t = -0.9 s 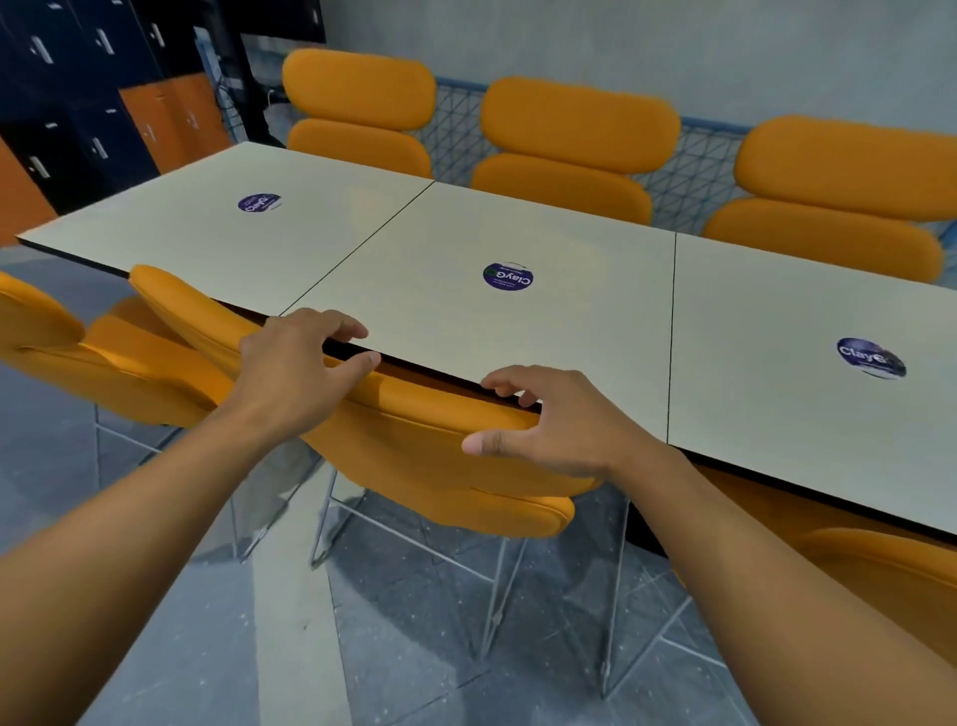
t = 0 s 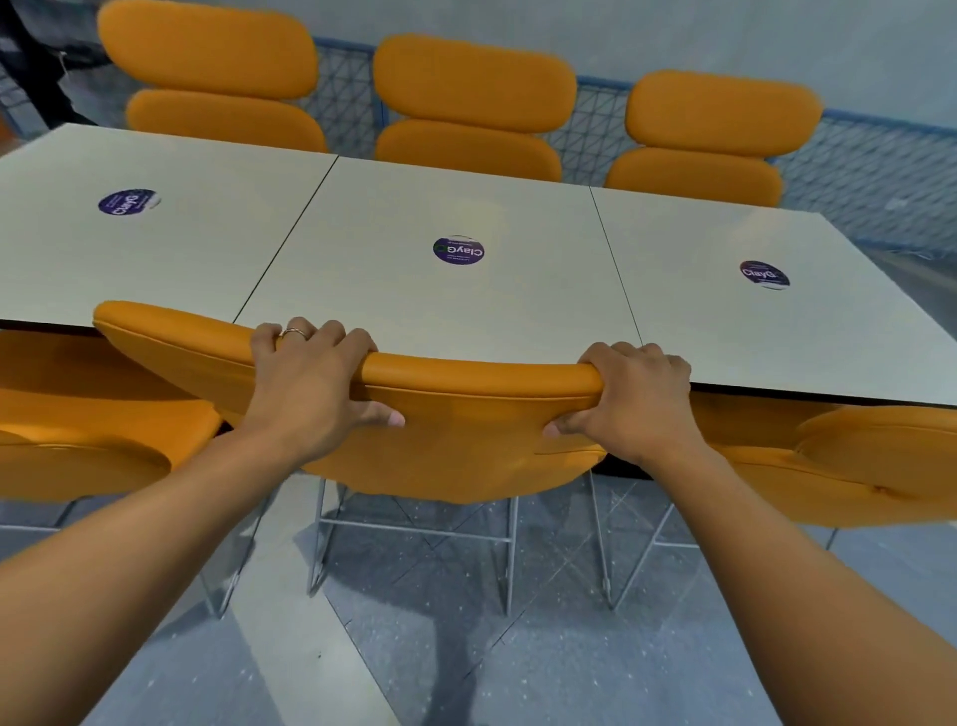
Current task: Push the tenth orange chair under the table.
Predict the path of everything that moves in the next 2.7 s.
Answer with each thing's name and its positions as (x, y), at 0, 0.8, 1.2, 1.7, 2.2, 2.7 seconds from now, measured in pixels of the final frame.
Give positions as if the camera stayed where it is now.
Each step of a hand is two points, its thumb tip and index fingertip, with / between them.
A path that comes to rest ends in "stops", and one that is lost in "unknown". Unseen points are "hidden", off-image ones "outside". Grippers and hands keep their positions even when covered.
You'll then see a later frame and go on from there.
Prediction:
orange padded chair with metal legs: (434, 437) (456, 448) (493, 443) (489, 447) (504, 452) (515, 456)
left hand: (411, 409)/(370, 356) (429, 420)/(390, 371) (494, 413)/(446, 381) (472, 415)/(424, 376) (473, 422)/(428, 365) (488, 400)/(437, 365)
right hand: (539, 425)/(578, 378) (561, 445)/(613, 411) (616, 426)/(647, 385) (599, 432)/(636, 394) (600, 436)/(631, 379) (602, 435)/(632, 374)

